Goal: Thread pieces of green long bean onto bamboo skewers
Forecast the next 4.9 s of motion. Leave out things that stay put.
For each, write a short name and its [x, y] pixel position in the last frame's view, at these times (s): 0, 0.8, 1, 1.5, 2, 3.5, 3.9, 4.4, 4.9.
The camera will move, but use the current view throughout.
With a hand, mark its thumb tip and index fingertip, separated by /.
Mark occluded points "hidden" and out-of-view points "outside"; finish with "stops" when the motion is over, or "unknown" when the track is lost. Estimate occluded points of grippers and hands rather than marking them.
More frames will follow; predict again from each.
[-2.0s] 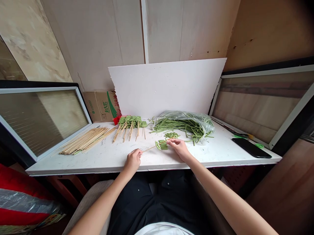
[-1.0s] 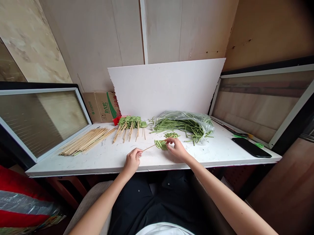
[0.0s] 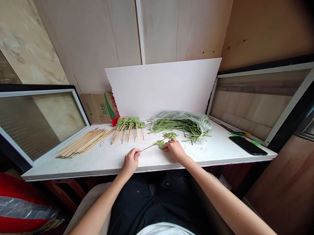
green bean piece: [165, 146] [172, 136] [172, 136] [172, 136] [172, 136] [170, 138] [170, 137] [163, 142] [159, 142]
right hand: [164, 148]/[164, 150] [174, 135]/[171, 138] [173, 135]/[171, 139] [173, 135]/[171, 139] [173, 136]/[171, 139] [171, 137]/[169, 138] [172, 136]/[170, 138] [163, 141]/[164, 144] [162, 141]/[161, 143]

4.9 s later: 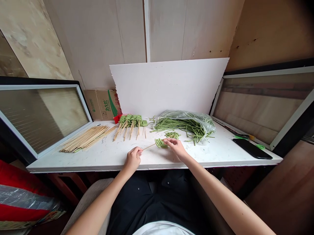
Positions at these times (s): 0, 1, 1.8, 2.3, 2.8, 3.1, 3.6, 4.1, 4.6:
green bean piece: hidden [166, 145] [175, 135] [175, 137] stops
right hand: [164, 140]/[164, 142] [167, 146]/[165, 148] [176, 136]/[174, 138] [177, 136]/[175, 136] [177, 135]/[175, 136] [177, 135]/[175, 137] [175, 136]/[174, 138] stops

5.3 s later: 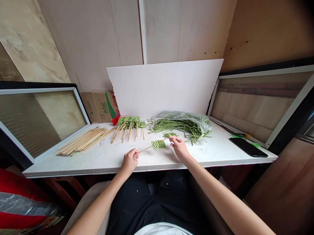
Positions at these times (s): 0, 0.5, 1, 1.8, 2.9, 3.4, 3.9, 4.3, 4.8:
green bean piece: [169, 138] [165, 142] [160, 144] [159, 143] [156, 137] [156, 139] stops
green bean piece: hidden hidden hidden [164, 145] [168, 133] stops
left hand: [136, 153]/[139, 155] [137, 154]/[140, 156] [137, 153]/[140, 155] [136, 151]/[139, 154] [137, 147]/[138, 150] [137, 149]/[139, 151] [136, 149]/[138, 151] [135, 151]/[138, 152] [135, 151]/[138, 152]
right hand: [170, 137]/[170, 139] [165, 140]/[166, 143] [160, 142]/[161, 146] [165, 146]/[162, 147] [170, 133]/[167, 135] stops

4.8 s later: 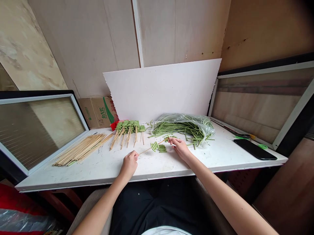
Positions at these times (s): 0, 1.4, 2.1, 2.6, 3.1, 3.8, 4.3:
green bean piece: [157, 145] [158, 145] [158, 145] [159, 144] [157, 141] [154, 139] [155, 140]
green bean piece: [169, 140] [169, 139] [167, 140] [161, 143] [159, 141] [155, 138] [156, 139]
green bean piece: hidden hidden hidden hidden hidden [164, 148] [169, 141]
right hand: [170, 138]/[168, 140] [169, 137]/[169, 141] [166, 138]/[165, 141] [161, 141]/[161, 146] [165, 138]/[161, 144] [165, 150]/[164, 152] [168, 140]/[168, 142]

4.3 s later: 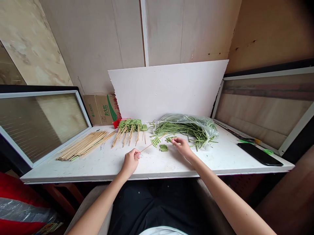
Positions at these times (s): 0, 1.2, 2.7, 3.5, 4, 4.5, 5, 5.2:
bamboo skewer with bean pieces: [151, 144] [153, 147] [153, 148] [153, 149] [153, 149] [153, 150] [154, 148] [155, 149]
green bean piece: [154, 142] [157, 146] stops
green bean piece: [156, 141] [158, 145] stops
green bean piece: [157, 140] [160, 144] stops
green bean piece: [158, 139] [161, 143] stops
green bean piece: [172, 141] [173, 139] [172, 140] [171, 140] [171, 141] [171, 142] [164, 143] [164, 144]
right hand: [171, 140]/[171, 142] [175, 137]/[172, 141] [173, 138]/[172, 140] [172, 138]/[170, 140] [171, 139]/[170, 141] [171, 139]/[169, 141] [166, 142]/[165, 147] [165, 142]/[166, 148]

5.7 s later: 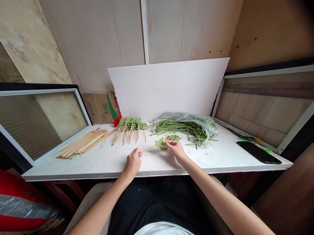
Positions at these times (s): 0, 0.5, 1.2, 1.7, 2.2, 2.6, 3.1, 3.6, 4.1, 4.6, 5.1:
green bean piece: hidden [166, 146] [165, 147] [165, 148] [174, 138] stops
right hand: [163, 142]/[164, 144] [164, 143]/[164, 145] [167, 148]/[164, 150] [167, 148]/[164, 151] [174, 137]/[172, 138] stops

